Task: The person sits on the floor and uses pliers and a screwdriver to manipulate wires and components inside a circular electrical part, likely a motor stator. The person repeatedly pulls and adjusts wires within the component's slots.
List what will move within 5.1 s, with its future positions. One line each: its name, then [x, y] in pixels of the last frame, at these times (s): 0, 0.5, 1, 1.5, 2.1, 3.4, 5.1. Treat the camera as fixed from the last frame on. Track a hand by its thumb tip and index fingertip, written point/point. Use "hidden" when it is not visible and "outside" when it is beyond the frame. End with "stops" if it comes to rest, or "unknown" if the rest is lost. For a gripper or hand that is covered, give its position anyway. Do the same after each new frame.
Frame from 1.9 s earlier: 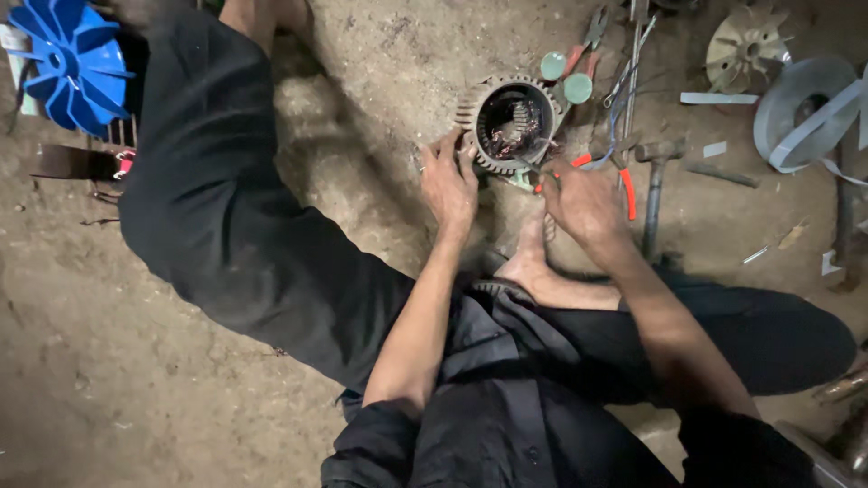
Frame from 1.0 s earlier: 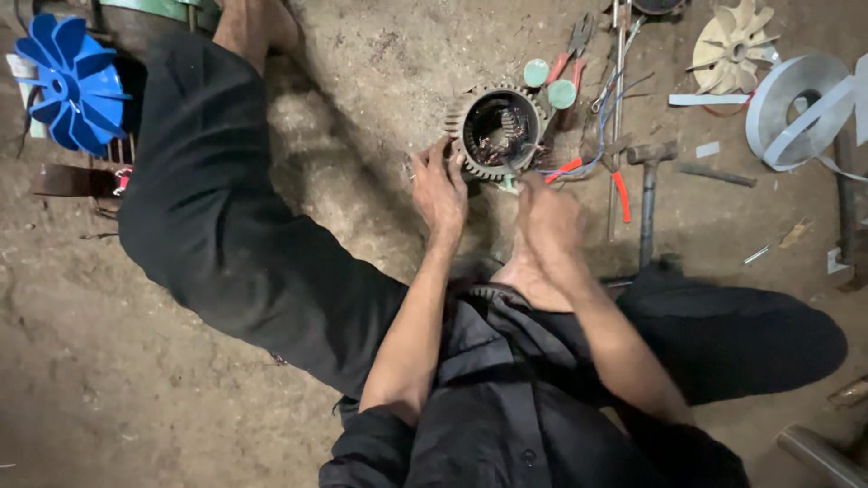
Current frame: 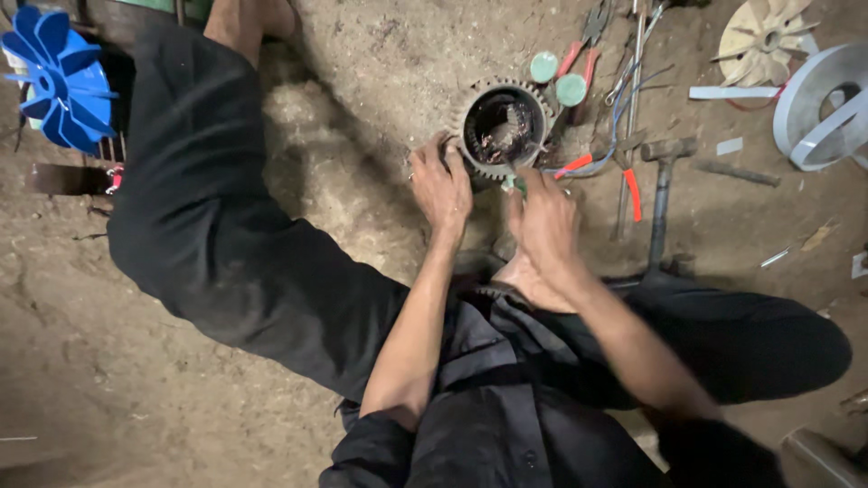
green-handled screwdriver: [517, 183] [511, 176] [505, 169] [506, 192] [506, 187] hidden hidden
finned motor stator housing: [503, 129] [498, 125] [497, 120] [502, 129] [498, 128] [517, 111] [517, 111]
left hand: [454, 143]/[440, 128] [455, 111]/[447, 98] [453, 110]/[446, 95] [473, 115]/[445, 105] [465, 108]/[445, 104] [442, 126]/[433, 121] [570, 198]/[574, 184]
right hand: [516, 180]/[522, 163] [555, 114]/[523, 134] [514, 169]/[509, 171] [496, 194]/[509, 191] [494, 189]/[510, 171] [675, 164]/[674, 178] [615, 163]/[617, 183]

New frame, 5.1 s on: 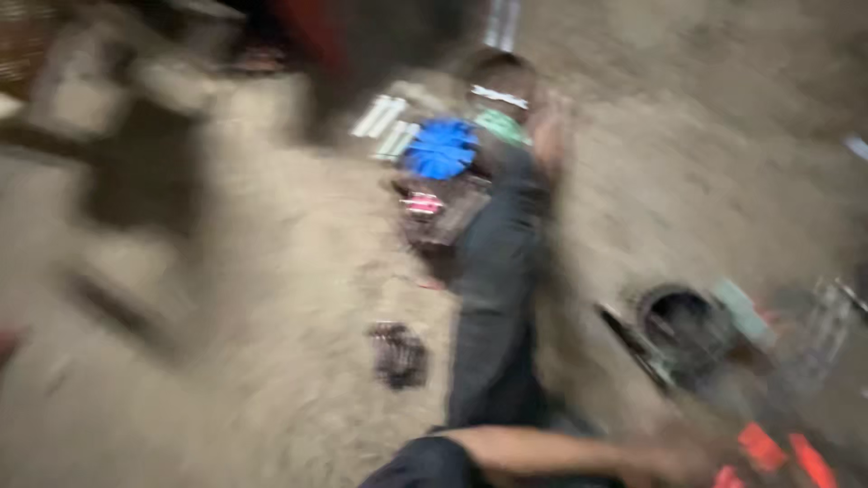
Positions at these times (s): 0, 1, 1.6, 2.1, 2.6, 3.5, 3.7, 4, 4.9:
orange-handled cutting pliers: [766, 454] [719, 433] [704, 436] [711, 431] [708, 424] [697, 436] [702, 428] [698, 414] [691, 442]
left hand: [693, 449]/[701, 442] [724, 450]/[728, 455] [697, 421]/[719, 443] [697, 419]/[713, 445] [733, 411]/[741, 445] [727, 425]/[720, 445] [738, 409]/[724, 427] [729, 388]/[710, 402] [718, 438]/[709, 458]
right hand: [766, 447]/[755, 466] [753, 437]/[770, 457] [717, 434]/[718, 443] [704, 416]/[704, 447] [710, 429]/[703, 449] [689, 452]/[687, 479] [697, 455]/[695, 477] [698, 457]/[694, 468] [677, 453]/[676, 470]

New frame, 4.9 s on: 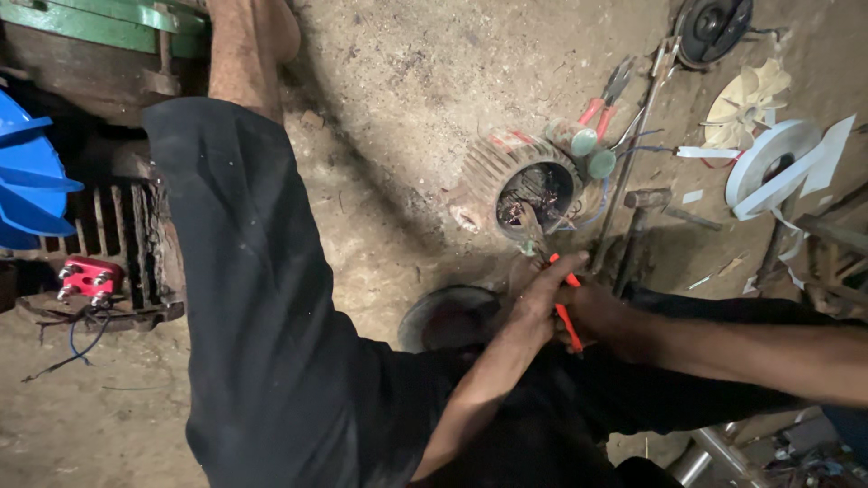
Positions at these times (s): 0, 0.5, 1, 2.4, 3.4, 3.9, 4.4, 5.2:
orange-handled cutting pliers: [553, 260] [565, 247] [560, 233] [550, 256] [553, 257] [548, 256] [539, 274] [598, 280]
left hand: [578, 261]/[574, 274] [578, 237]/[587, 252] [553, 238]/[580, 239] [582, 264]/[585, 282] [578, 254]/[578, 265] [579, 263]/[564, 270] [531, 251]/[521, 263] [523, 215]/[512, 151]
right hand: [551, 300]/[555, 311] [577, 291]/[574, 303] [596, 252]/[581, 265] [543, 299]/[553, 316] [551, 298]/[552, 314] [541, 304]/[555, 314] [530, 296]/[517, 297] [581, 297]/[566, 295]

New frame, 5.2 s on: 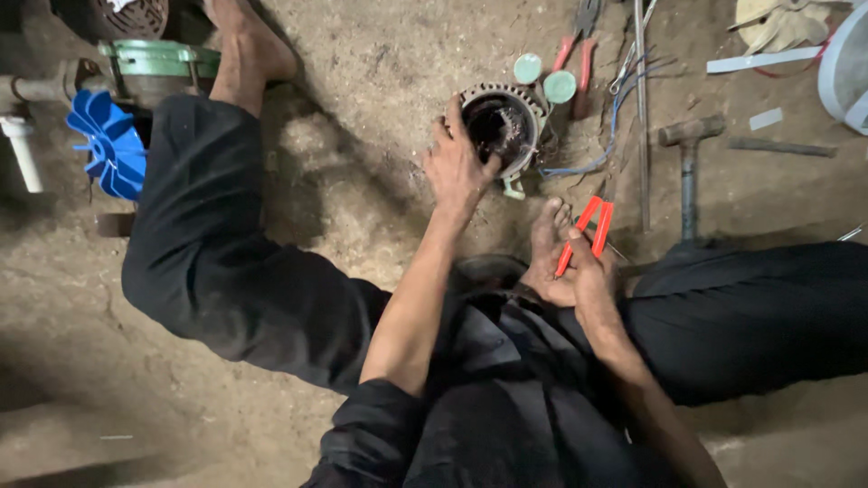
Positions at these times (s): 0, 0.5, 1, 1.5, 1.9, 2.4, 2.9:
orange-handled cutting pliers: [594, 217] [593, 221] [584, 219] [577, 224] [580, 226] [595, 214] [588, 218]
left hand: [493, 162]/[449, 97] [466, 153]/[440, 110] [524, 182]/[499, 164] [554, 152]/[508, 163] [543, 163]/[497, 147] [475, 129]/[486, 121] [489, 142]/[487, 142]
right hand: [574, 237]/[564, 240] [574, 234]/[564, 238] [567, 237]/[557, 239] [563, 244]/[552, 242] [564, 240]/[554, 243] [588, 223]/[577, 228] [581, 229]/[569, 238]

